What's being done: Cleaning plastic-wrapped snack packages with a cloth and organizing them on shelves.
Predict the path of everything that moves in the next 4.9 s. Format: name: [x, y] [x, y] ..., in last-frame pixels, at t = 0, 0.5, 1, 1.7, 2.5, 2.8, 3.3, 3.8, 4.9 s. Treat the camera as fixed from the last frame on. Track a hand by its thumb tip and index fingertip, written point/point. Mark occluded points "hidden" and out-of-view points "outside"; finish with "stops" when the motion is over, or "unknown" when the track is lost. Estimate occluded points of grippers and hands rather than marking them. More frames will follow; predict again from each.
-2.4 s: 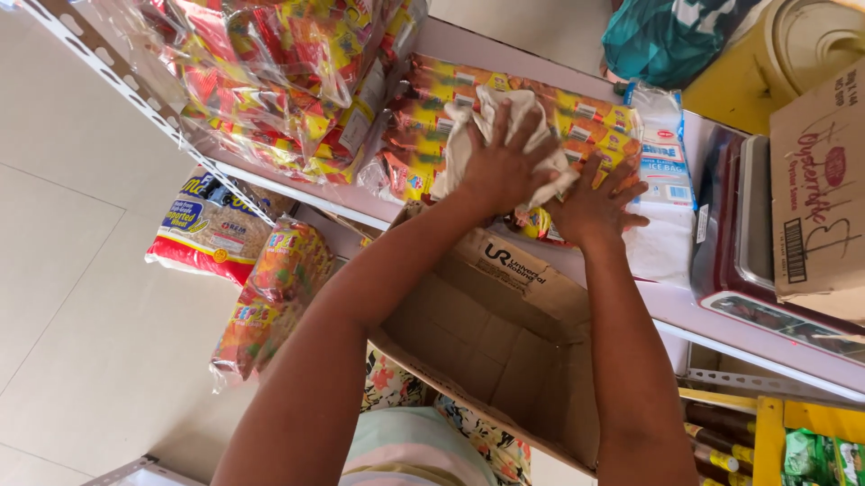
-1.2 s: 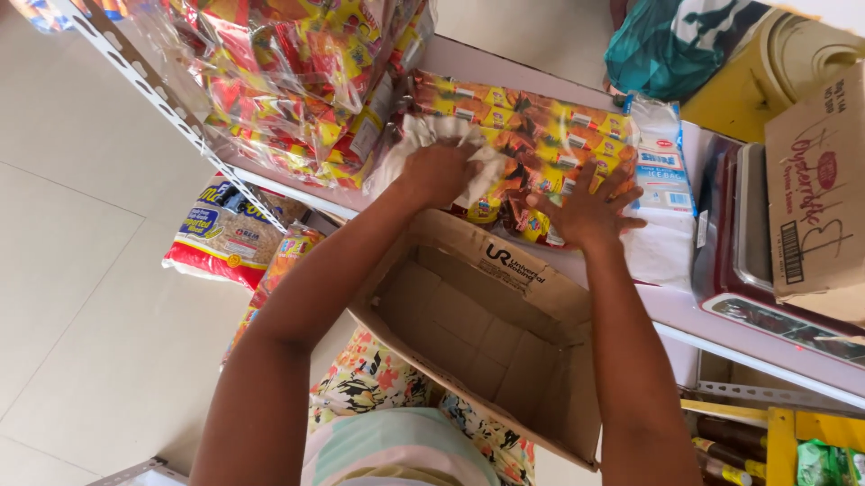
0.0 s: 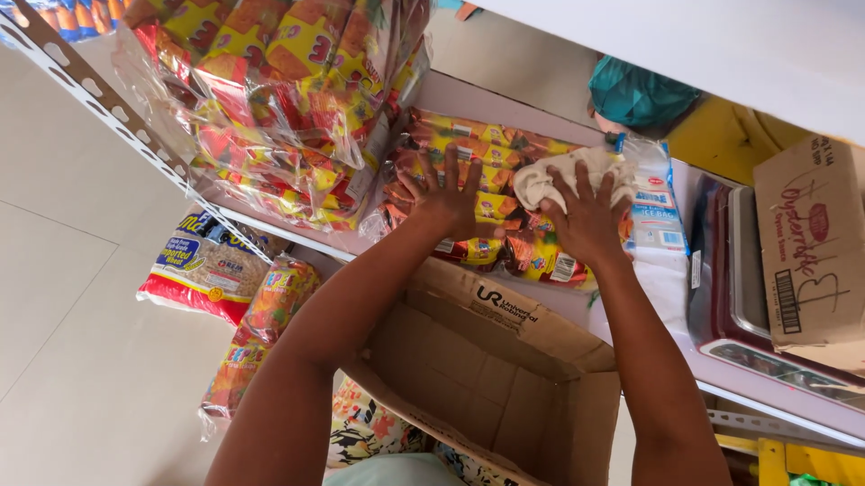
white cleaning cloth: [573, 180] [597, 159] [483, 136] [606, 189] [546, 203] [572, 195] [610, 187] [578, 192] [542, 187]
right hand: [543, 201]/[551, 171] [582, 164]/[600, 151] [457, 144]/[455, 124] [588, 203]/[592, 188] [539, 220]/[549, 191] [539, 201]/[555, 174] [593, 191]/[620, 175] [559, 198]/[576, 187] [510, 204]/[527, 170]

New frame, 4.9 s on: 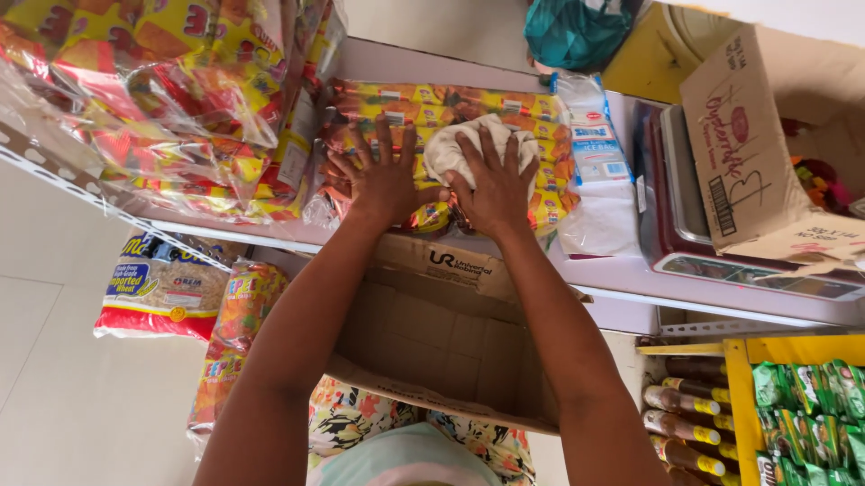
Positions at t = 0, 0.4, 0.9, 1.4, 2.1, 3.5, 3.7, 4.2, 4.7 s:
left hand: [448, 192]/[408, 131] [449, 192]/[408, 133] [447, 189]/[408, 136] [433, 176]/[408, 135] stops
right hand: [447, 174]/[459, 135] [446, 174]/[460, 135] [446, 172]/[461, 133] [456, 167]/[463, 135] [452, 168]/[462, 137] [462, 161]/[469, 135] stops

